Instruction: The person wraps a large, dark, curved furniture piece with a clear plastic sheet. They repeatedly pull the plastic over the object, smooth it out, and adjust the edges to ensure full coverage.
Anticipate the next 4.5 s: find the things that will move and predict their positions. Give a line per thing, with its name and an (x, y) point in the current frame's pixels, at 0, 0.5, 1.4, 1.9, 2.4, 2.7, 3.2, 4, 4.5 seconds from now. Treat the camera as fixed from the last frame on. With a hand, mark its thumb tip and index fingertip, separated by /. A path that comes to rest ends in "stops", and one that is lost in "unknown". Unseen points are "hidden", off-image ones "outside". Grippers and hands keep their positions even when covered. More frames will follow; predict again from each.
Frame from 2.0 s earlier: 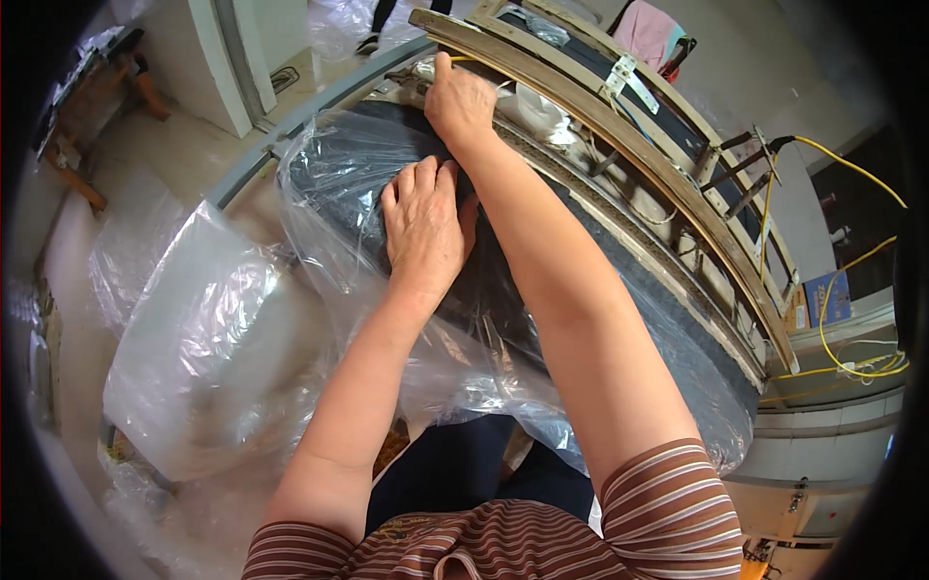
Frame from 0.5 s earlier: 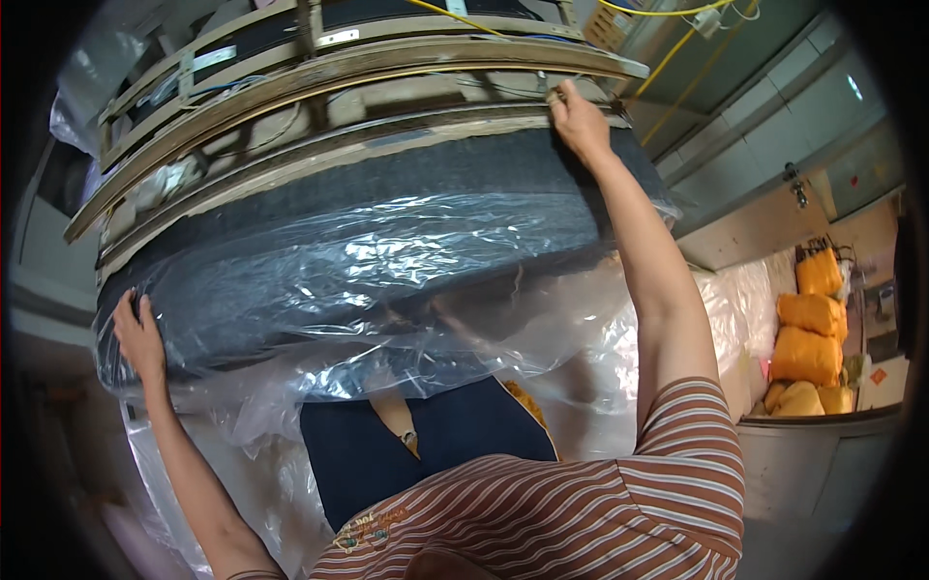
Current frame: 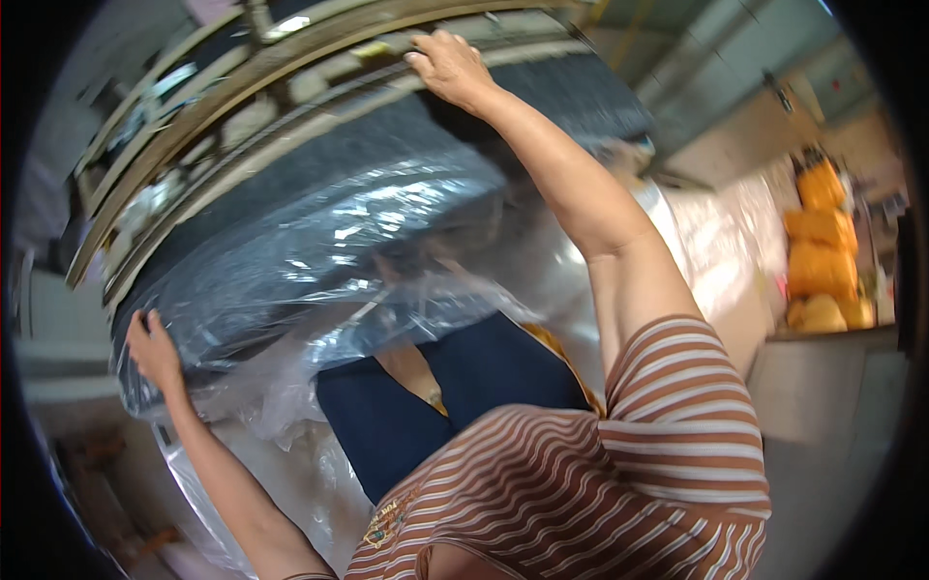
large clear plastic sheet: (363, 261) (413, 254) (539, 253) (490, 260) (310, 394) (296, 394) (278, 359) (265, 383) (268, 386)
small yellow wiping pad: (414, 51) (367, 51) stops
left hand: (148, 317)/(134, 315) (133, 306)/(117, 302) (368, 124)/(370, 108) (629, 350)/(633, 299) (132, 303)/(124, 315) (182, 407)/(176, 412) (173, 364)/(152, 359) (133, 393)/(134, 399) (126, 391)/(127, 391)
right hand: (414, 60)/(420, 51) (640, 290)/(639, 289) (700, 327)/(699, 324) (672, 307)/(676, 290) (570, 477)/(544, 463) (214, 394)/(210, 368) (312, 320)/(261, 286) (351, 208)/(345, 183) (358, 191)/(368, 186)

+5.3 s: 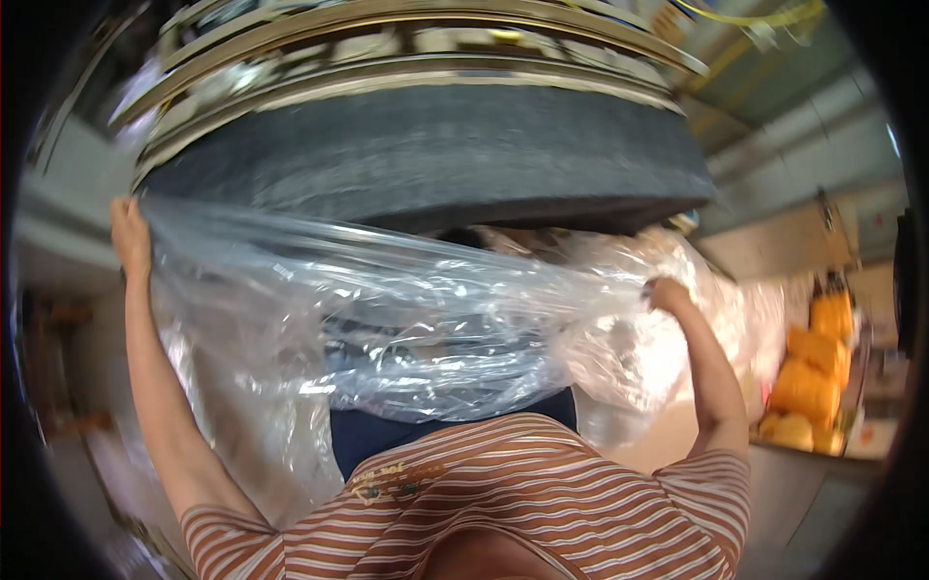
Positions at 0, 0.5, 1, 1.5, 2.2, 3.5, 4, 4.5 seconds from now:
large clear plastic sheet: (414, 319) (521, 243) (450, 246) (349, 253) (303, 268) (504, 242) (497, 268) (438, 247)
left hand: (132, 199)/(129, 205) (116, 231)/(110, 235) (133, 211)/(133, 217) (131, 191)/(132, 195) (134, 186)/(134, 191) (102, 250)/(97, 252) (60, 345)/(61, 337) (107, 213)/(106, 212)
right hand: (649, 298)/(647, 293) (731, 133)/(735, 136) (710, 140)/(717, 141) (547, 58)/(545, 51) (310, 253)/(321, 259) (668, 139)/(672, 118) (635, 132)/(637, 127) (667, 94)/(667, 91)

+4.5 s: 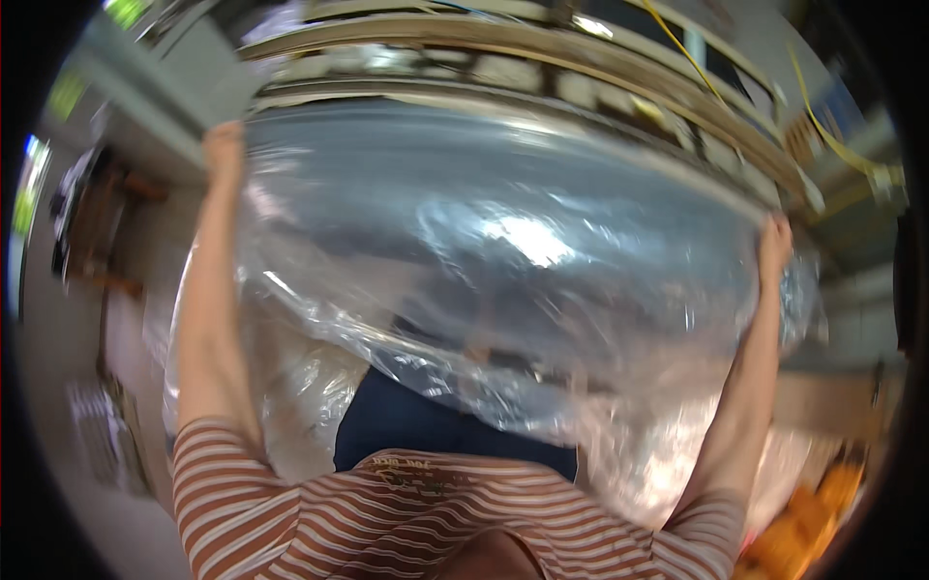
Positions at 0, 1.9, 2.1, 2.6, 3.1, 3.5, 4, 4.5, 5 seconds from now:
large clear plastic sheet: (501, 283) (565, 313) (592, 325) (591, 344) (539, 296) (516, 266) (505, 257) (486, 269) (428, 277)
left hand: (207, 131)/(206, 129) (306, 112)/(308, 95) (408, 164)/(399, 162) (196, 265)/(195, 255) (206, 153)/(219, 150) (304, 77)/(303, 81) (296, 87)/(288, 99) (297, 116)/(297, 113) (465, 133)/(459, 103)
right hand: (766, 202)/(767, 198) (739, 278)/(757, 261) (760, 257)/(770, 257) (736, 251)/(740, 244) (763, 180)/(761, 177) (741, 180)/(742, 183) (749, 184)/(760, 196) (754, 218)/(753, 222) (572, 262)/(561, 211)

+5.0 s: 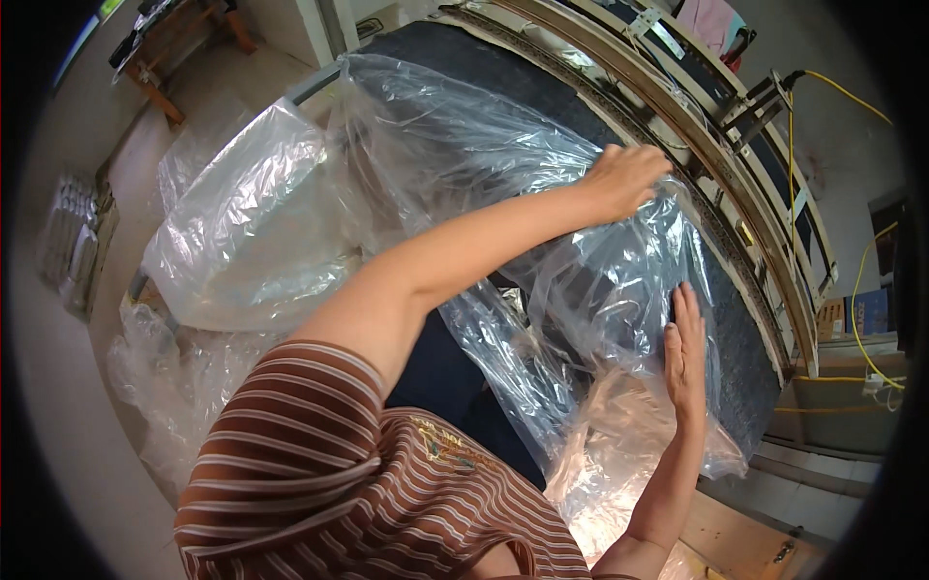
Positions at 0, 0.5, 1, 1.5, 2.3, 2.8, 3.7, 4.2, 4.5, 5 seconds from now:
large clear plastic sheet: (559, 275) (562, 280) (529, 260) (625, 322) (696, 379) (694, 381) (667, 407) (630, 323) (637, 303) (638, 299)
left hand: (658, 193)/(669, 171) (368, 178)/(354, 158) (323, 168)/(339, 160) (537, 443)/(569, 451) (642, 367)/(667, 346) (663, 357)/(659, 350) (658, 366)/(691, 330) (677, 225)/(668, 217) (696, 198)/(684, 189) (702, 202)/(682, 192)
right hand: (671, 331)/(682, 291) (747, 328)/(763, 313) (474, 298)/(483, 285) (768, 350)/(751, 334) (643, 402)/(644, 380) (653, 402)/(646, 385) (687, 370)/(678, 360) (728, 276)/(724, 279) (739, 254)/(736, 256) (745, 261)/(752, 276)

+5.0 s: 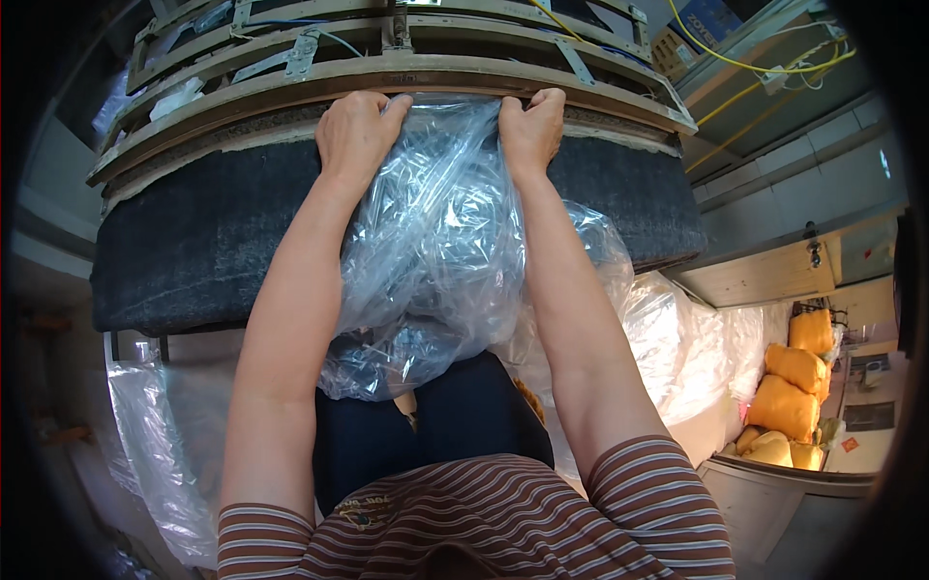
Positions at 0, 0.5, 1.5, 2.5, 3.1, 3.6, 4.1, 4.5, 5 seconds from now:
large clear plastic sheet: (443, 246) (446, 246) (476, 397) (571, 311) (483, 293) (349, 320) (276, 340) (371, 355) (551, 382)
left hand: (409, 100)/(385, 112) (399, 100)/(387, 109) (431, 296)/(430, 268) (100, 262)/(96, 261) (78, 261)/(74, 259) (109, 216)/(116, 218) (100, 217)/(102, 218) (108, 205)/(111, 204) (123, 200)/(121, 197)
right hand: (516, 96)/(538, 102) (506, 108)/(519, 125) (518, 309)/(510, 298) (827, 215)/(828, 210) (674, 179)/(676, 165) (465, 175)/(445, 171) (299, 487)/(309, 485) (758, 317)/(737, 309) (835, 323)/(840, 319)

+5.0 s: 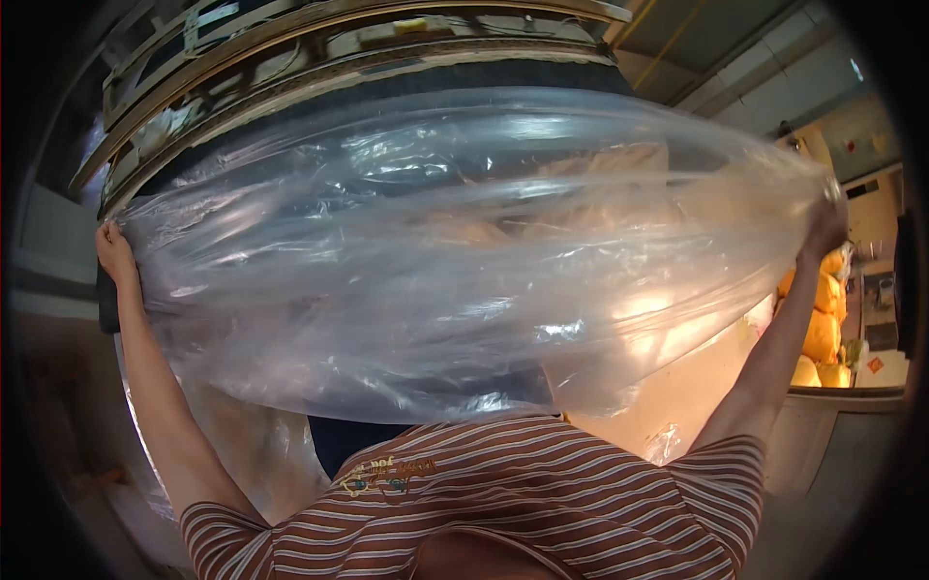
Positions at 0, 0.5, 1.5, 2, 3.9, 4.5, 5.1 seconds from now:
large clear plastic sheet: (464, 261) (429, 240) (437, 277) (331, 265) (397, 233) (481, 258) (495, 219)
left hand: (103, 231)/(100, 231) (81, 287)/(77, 289) (65, 374)/(65, 369) (87, 259)/(91, 259) (170, 145)/(165, 123) (224, 173)/(226, 176) (97, 318)/(107, 326)
right hand: (811, 183)/(817, 181) (594, 123)/(601, 110) (584, 139)/(589, 130) (597, 52)/(598, 49) (525, 120)/(537, 127) (671, 309)/(674, 311) (647, 58)/(647, 51)

